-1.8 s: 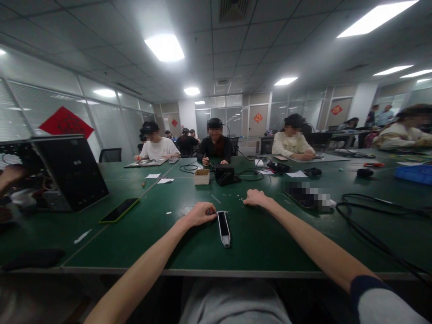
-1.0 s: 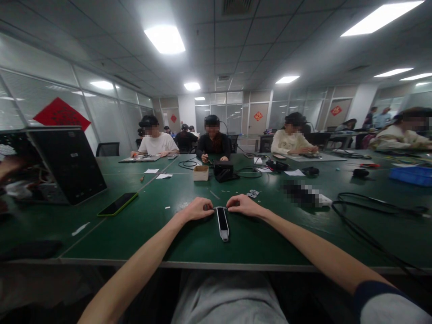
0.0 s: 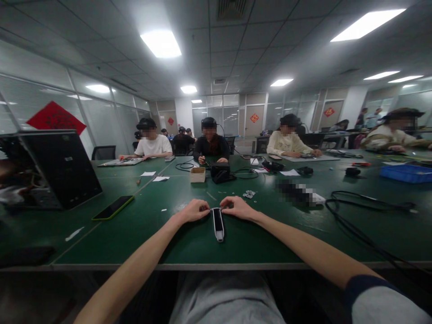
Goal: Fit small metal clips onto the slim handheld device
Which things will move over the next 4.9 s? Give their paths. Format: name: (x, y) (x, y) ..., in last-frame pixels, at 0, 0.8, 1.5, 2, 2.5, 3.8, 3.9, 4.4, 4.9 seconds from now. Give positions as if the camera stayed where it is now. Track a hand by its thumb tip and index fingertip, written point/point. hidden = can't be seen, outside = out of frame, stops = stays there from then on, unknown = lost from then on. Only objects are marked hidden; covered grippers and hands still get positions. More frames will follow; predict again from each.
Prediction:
right hand: (223, 212)/(221, 207) (222, 212)/(220, 207) (242, 195)/(240, 195) (240, 198)/(242, 199) unknown

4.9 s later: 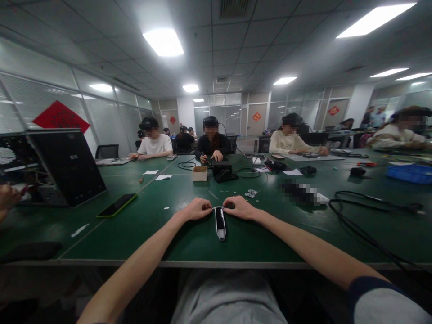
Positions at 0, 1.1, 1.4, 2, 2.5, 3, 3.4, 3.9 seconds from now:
right hand: (224, 210)/(223, 209) (262, 183)/(271, 178) (265, 185)/(276, 182) (259, 187)/(269, 182) (254, 189)/(264, 186) (247, 192)/(251, 188) (229, 200)/(229, 200) (226, 208)/(224, 208)

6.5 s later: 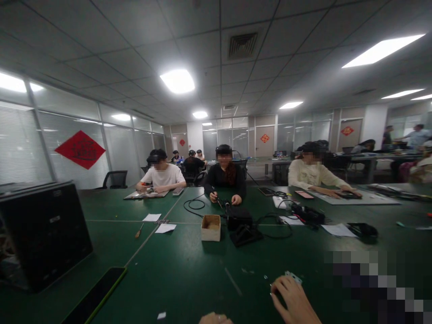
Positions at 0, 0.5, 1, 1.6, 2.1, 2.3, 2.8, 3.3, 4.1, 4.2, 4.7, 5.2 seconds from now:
right hand: (275, 294)/(271, 294) (278, 294)/(276, 299) (277, 298)/(271, 297) (262, 312)/(257, 315) (260, 321)/(254, 316) (258, 322)/(251, 316) (260, 323)/(252, 317) (259, 313)/(254, 307) outside outside/(246, 323) (259, 317)/(255, 314) (259, 323)/outside

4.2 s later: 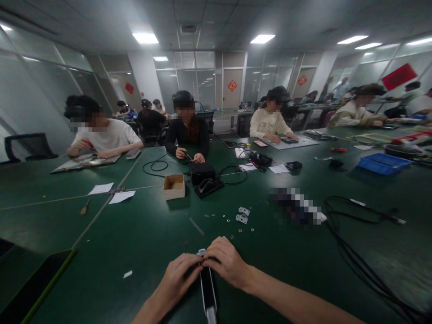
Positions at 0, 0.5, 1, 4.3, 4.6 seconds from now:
slim white and black handheld device: (208, 288) (204, 275) (204, 271) hidden hidden
left hand: (198, 268)/(203, 263) (183, 263)/(189, 258) (189, 263)/(194, 260) unknown
right hand: (202, 264)/(203, 260) (214, 251)/(211, 249) (214, 254)/(211, 257) unknown

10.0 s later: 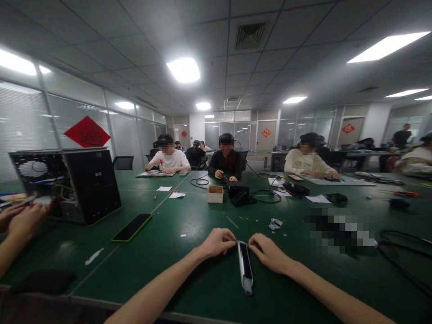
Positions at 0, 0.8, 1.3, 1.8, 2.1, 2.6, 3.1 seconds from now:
slim white and black handheld device: (245, 265) (241, 255) stops
left hand: (236, 245)/(237, 244) (233, 236)/(234, 236) stops
right hand: (251, 246)/(251, 249) (309, 220)/(323, 212) (310, 222)/(324, 214) (313, 221)/(320, 220) stops

